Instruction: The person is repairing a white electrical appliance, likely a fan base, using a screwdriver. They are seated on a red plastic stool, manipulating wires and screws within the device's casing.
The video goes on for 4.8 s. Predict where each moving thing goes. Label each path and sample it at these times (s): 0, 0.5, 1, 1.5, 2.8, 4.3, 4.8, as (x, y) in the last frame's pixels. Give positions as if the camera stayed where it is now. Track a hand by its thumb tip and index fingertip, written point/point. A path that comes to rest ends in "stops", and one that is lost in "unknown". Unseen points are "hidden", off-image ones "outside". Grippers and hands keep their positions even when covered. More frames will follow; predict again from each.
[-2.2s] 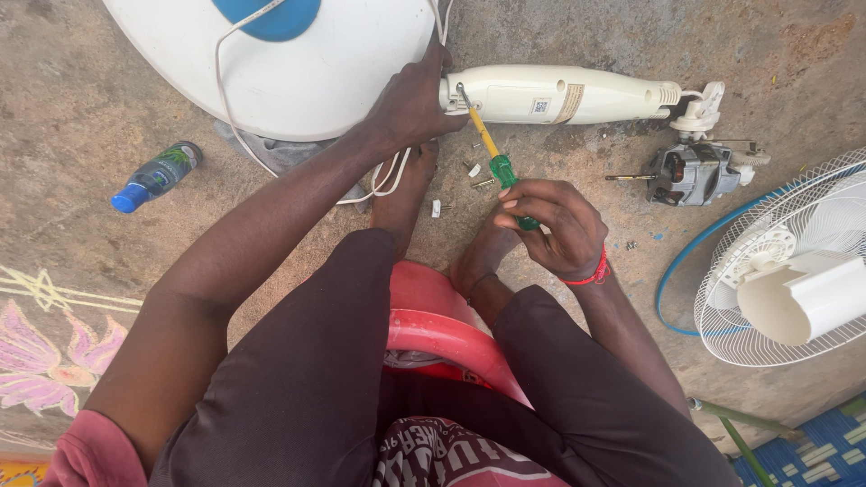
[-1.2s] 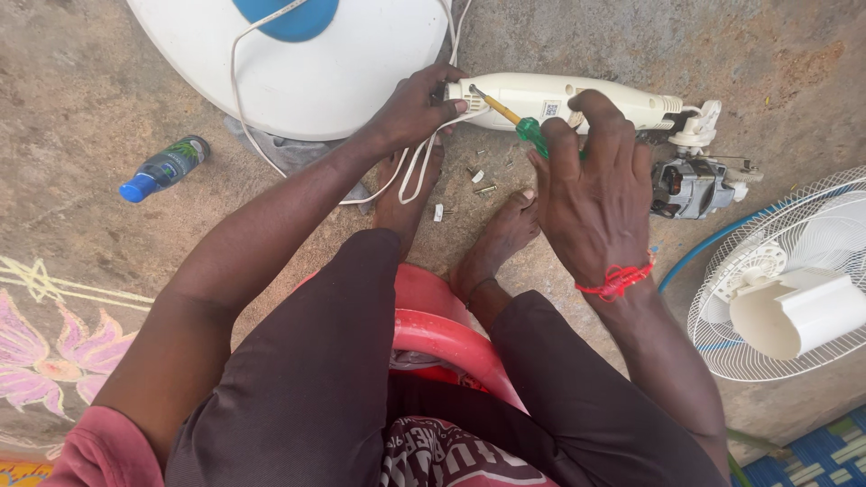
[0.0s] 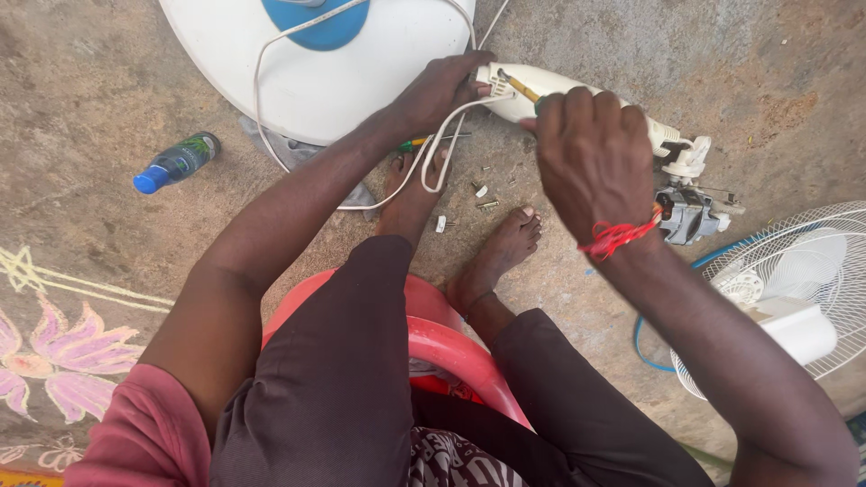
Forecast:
green and yellow screwdriver: (533, 97) (545, 96) (539, 99) (539, 92) (538, 84) (529, 80) (541, 77)
cream plastic fan body housing: (568, 97) (552, 94) (552, 91) (549, 89) (540, 94) stops
right hand: (529, 127)/(569, 124) (548, 127)/(595, 113) (541, 129)/(582, 107) (541, 135)/(576, 112) (540, 113)/(576, 84) (550, 105)/(563, 87) (558, 102)/(595, 94)

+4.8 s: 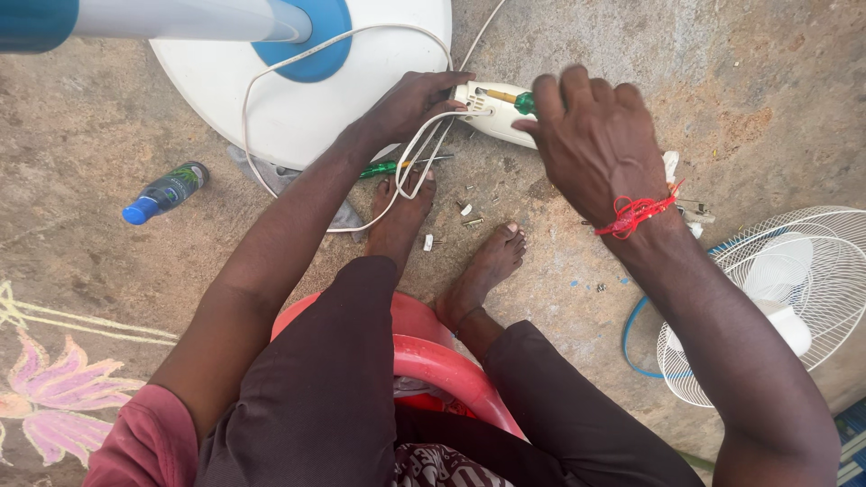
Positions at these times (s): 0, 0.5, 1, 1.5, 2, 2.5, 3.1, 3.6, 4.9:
green and yellow screwdriver: (517, 100) (517, 101) (507, 102) (492, 94) (496, 100) (495, 105) (501, 155) (454, 150) (478, 210)
cream plastic fan body housing: (517, 115) (514, 118) (511, 113) (489, 108) (493, 113) (546, 112) (549, 147) stops
left hand: (465, 109)/(474, 76) (465, 110)/(472, 76) (463, 106)/(471, 76) (464, 105)/(473, 72) (462, 105)/(470, 74) (456, 111)/(467, 79) (539, 185)/(558, 165) (469, 179)/(467, 177) (465, 227)/(461, 206)
right hand: (534, 123)/(567, 114) (524, 125)/(566, 125) (512, 117)/(553, 122) (525, 115)/(532, 113) (528, 115)/(540, 118) (502, 131)/(523, 133) (504, 231)/(509, 193) (487, 210)/(487, 192) (526, 213)/(529, 206)

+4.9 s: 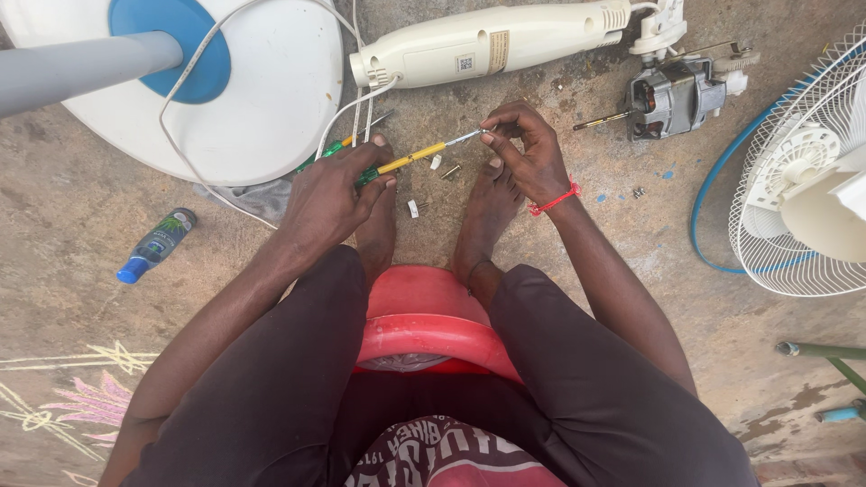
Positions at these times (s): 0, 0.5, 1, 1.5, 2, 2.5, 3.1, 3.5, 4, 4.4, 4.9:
green and yellow screwdriver: (406, 160) (403, 166) (402, 172) (406, 142) (445, 117) (558, 97) (531, 139) (580, 117) (572, 112) (564, 112) (524, 98)
cream plastic fan body housing: (490, 43) (490, 43) (490, 43) (490, 43) (490, 43) (501, 44) (509, 32) stops
small metal screw: (487, 130) (476, 141) (475, 148) (488, 76) (463, 14) outside (455, 102) (504, 69) (500, 72) (492, 74) (482, 72)
left hand: (394, 184)/(387, 161) (389, 185)/(385, 167) (388, 193)/(391, 173) (387, 176)/(391, 147) (447, 157)/(449, 142) (401, 84)/(378, 12) (410, 46)/(405, 21) (406, 47)/(400, 23) stops
right hand: (482, 138)/(484, 128) (478, 148)/(477, 140) (476, 153)/(472, 145) (496, 131)/(519, 79) (433, 194)/(427, 165) (548, 158)/(546, 142) (568, 170)/(570, 155) (622, 156)/(627, 135) (623, 155)/(625, 129) (618, 156)/(617, 127) (554, 133)/(547, 108)

